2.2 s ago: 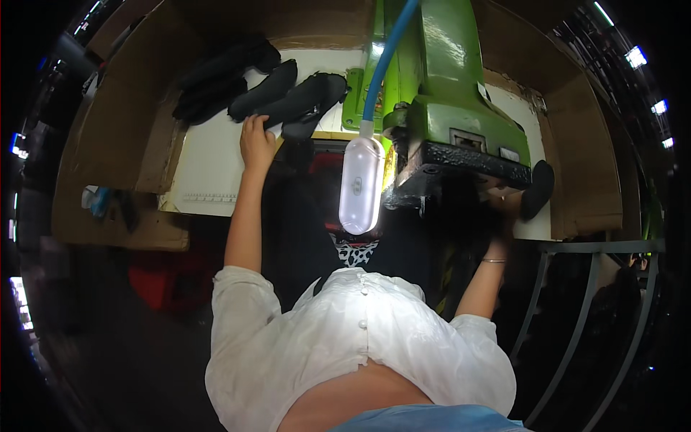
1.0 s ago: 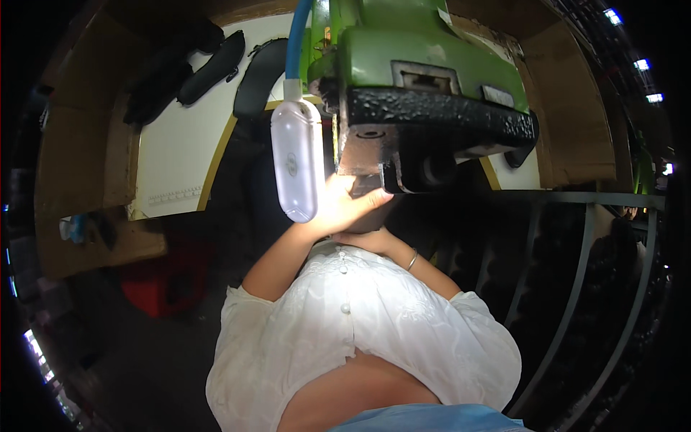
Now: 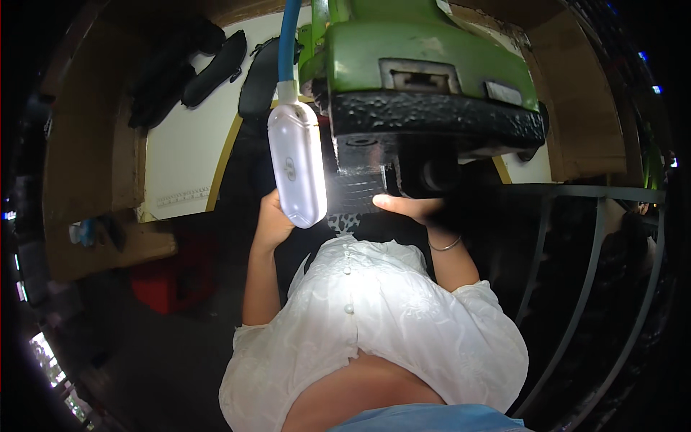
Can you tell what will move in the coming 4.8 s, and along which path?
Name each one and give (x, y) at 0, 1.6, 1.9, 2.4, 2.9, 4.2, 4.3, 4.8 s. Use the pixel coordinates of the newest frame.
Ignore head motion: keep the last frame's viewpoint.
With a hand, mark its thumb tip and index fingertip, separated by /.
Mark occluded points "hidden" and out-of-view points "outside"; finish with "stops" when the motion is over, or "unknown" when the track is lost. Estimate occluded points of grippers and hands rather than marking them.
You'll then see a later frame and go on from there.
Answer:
black shoe sole: (351, 191) (356, 203) (499, 135) (539, 127) stops
black shoe sole: (259, 81) (259, 81) (259, 77) (258, 72) (356, 206) (361, 189) (355, 192) (363, 204)
left hand: (314, 209)/(308, 187) (355, 228)/(352, 217) (358, 208)/(354, 189) (260, 112)/(255, 97) (355, 196)/(332, 177) (332, 185)/(321, 169) (308, 183)/(300, 173) (368, 207)/(366, 189)
right hand: (379, 197)/(387, 148) (355, 199)/(365, 149) (517, 147)/(523, 142) (518, 142)/(526, 137) (358, 236)/(353, 216) (421, 186)/(425, 156) (397, 192)/(402, 163) (362, 191)/(366, 165)

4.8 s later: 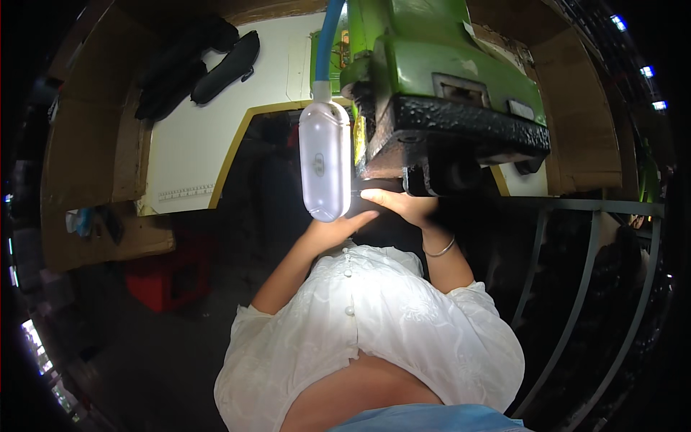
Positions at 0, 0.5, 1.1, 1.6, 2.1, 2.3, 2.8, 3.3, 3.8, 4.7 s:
black shoe sole: (373, 207) (400, 199) (362, 192) (458, 160) hidden hidden hidden hidden hidden hidden
black shoe sole: (227, 68) (227, 68) (227, 68) (227, 68) (225, 70) (241, 98) (355, 216) (381, 212) (371, 199) (405, 198)
left hand: (371, 213)/(370, 195) (378, 198)/(373, 183) (306, 210)/(301, 188) (362, 212)/(360, 194) (228, 98)/(208, 95) (244, 130)/(224, 127) (362, 226)/(353, 205) (385, 206)/(381, 193) (331, 203)/(325, 190) (374, 197)/(369, 186)
right hand: (370, 195)/(375, 170) (427, 223)/(425, 206) (379, 198)/(385, 167) (465, 145)/(482, 134) (489, 131)/(500, 121) (478, 153)/(482, 146) (362, 226)/(363, 198) (381, 245)/(379, 226) (405, 210)/(407, 186) (437, 219)/(435, 203)

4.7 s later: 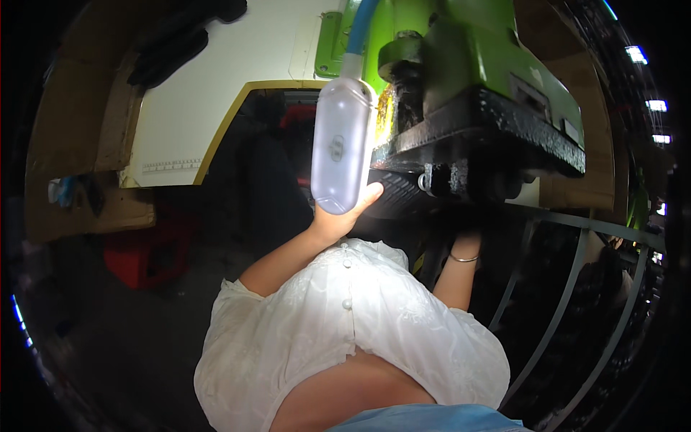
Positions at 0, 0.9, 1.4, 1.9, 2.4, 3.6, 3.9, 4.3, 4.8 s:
black shoe sole: (405, 192) (384, 205) (513, 37) hidden hidden hidden hidden hidden hidden
black shoe sole: hidden hidden hidden (172, 54) (193, 82) (371, 200) (376, 199) (405, 196) (359, 183)
left hand: (372, 188)/(367, 175) (368, 232)/(361, 219) (344, 192)/(342, 170) (199, 46)/(185, 15) (217, 73)/(209, 62) (381, 208)/(366, 177) (395, 194)/(389, 175) (387, 197)/(383, 181) (305, 178)/(299, 164)
right hand: (432, 217)/(432, 202) (365, 192)/(371, 169) (494, 76)/(503, 62) (459, 145)/(468, 132) (433, 164)/(440, 152) (356, 234)/(354, 214) (347, 231)/(349, 200) (436, 216)/(442, 201) (389, 192)/(400, 160)

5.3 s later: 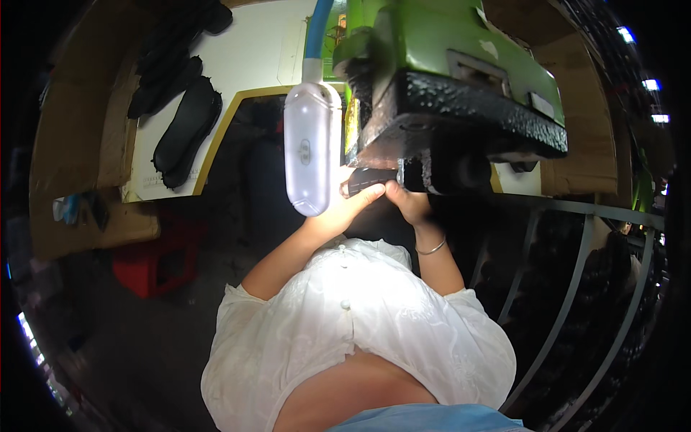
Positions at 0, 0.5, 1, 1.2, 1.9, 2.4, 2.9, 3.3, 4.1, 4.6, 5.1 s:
black shoe sole: (375, 201) (370, 186) (327, 193) (387, 218) hidden hidden hidden hidden hidden hidden hidden
black shoe sole: (186, 127) (186, 127) (186, 127) (186, 127) (189, 119) (275, 175) (372, 202) (396, 198) (365, 194) (398, 187) (333, 183)
left hand: (382, 193)/(381, 173) (345, 193)/(338, 185) (316, 215)/(315, 194) (367, 239)/(364, 221) (192, 144)/(170, 132) (283, 173)/(272, 161) (385, 192)/(379, 174) (369, 194)/(363, 187) (367, 204)/(362, 180) (375, 188)/(367, 165) (286, 191)/(282, 171)
right hand: (372, 194)/(375, 164) (426, 195)/(427, 174) (355, 192)/(379, 128) (380, 183)/(392, 138) (483, 127)/(495, 117) (385, 179)/(397, 150) (337, 235)/(334, 224) (436, 214)/(434, 191) (357, 192)/(360, 170) (450, 182)/(454, 161) (360, 187)/(372, 149)

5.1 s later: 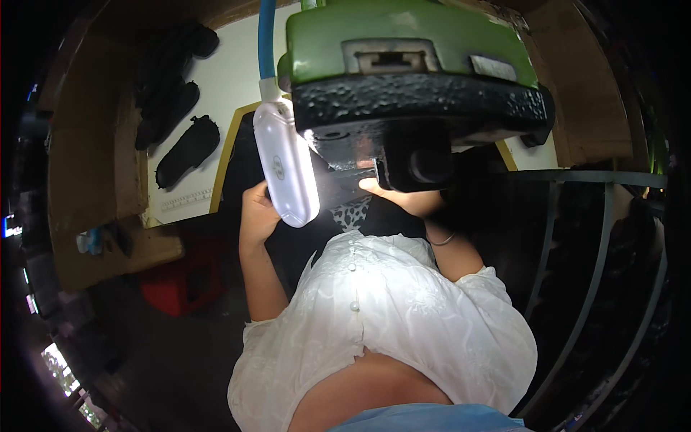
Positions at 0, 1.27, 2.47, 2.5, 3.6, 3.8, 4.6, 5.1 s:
black shoe sole: (188, 151) (186, 159) (379, 201) (384, 201) (370, 200) (381, 194) (340, 195) (526, 65)
left hand: (297, 198)/(290, 179) (215, 178)/(188, 166) (388, 192)/(383, 173) (388, 193)/(382, 170) (382, 188)/(378, 168) (369, 189)/(361, 177) (345, 220)/(344, 198) (325, 182)/(324, 172)
right hand: (367, 185)/(372, 146) (434, 127)/(437, 115) (404, 224)/(403, 207) (416, 220)/(417, 203) (383, 194)/(381, 162) (413, 219)/(412, 205) (358, 190)/(368, 126) (541, 95)/(553, 94)

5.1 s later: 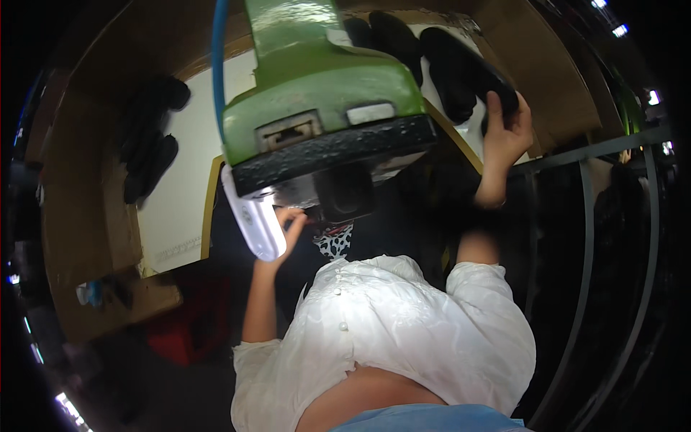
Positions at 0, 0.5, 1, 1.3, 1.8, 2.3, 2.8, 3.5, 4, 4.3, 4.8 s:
black shoe sole: (151, 168) (147, 168) (179, 201) (172, 192) (356, 224) (354, 228) (329, 218) (361, 217) (315, 217) (308, 225) (504, 114)
black shoe sole: hidden hidden (166, 227) (175, 210) stops
left hand: (303, 218)/(300, 209) (178, 156)/(151, 153) (198, 203)/(179, 193) (181, 205)/(169, 200) (368, 236)/(364, 215) (349, 224)/(348, 213) (298, 237)/(291, 216) (346, 214)/(336, 193) (276, 220)/(263, 203) (292, 244)/(288, 228) (296, 216)/(290, 207)
right hand: (492, 95)/(504, 90) (458, 114)/(466, 97) (424, 160)/(424, 145) (403, 169)/(403, 167) (349, 246)/(343, 231) (380, 251)/(373, 230) (376, 217)/(367, 196) (385, 230)/(382, 215) (358, 210)/(353, 187) (331, 224)/(329, 164) (514, 130)/(523, 125)

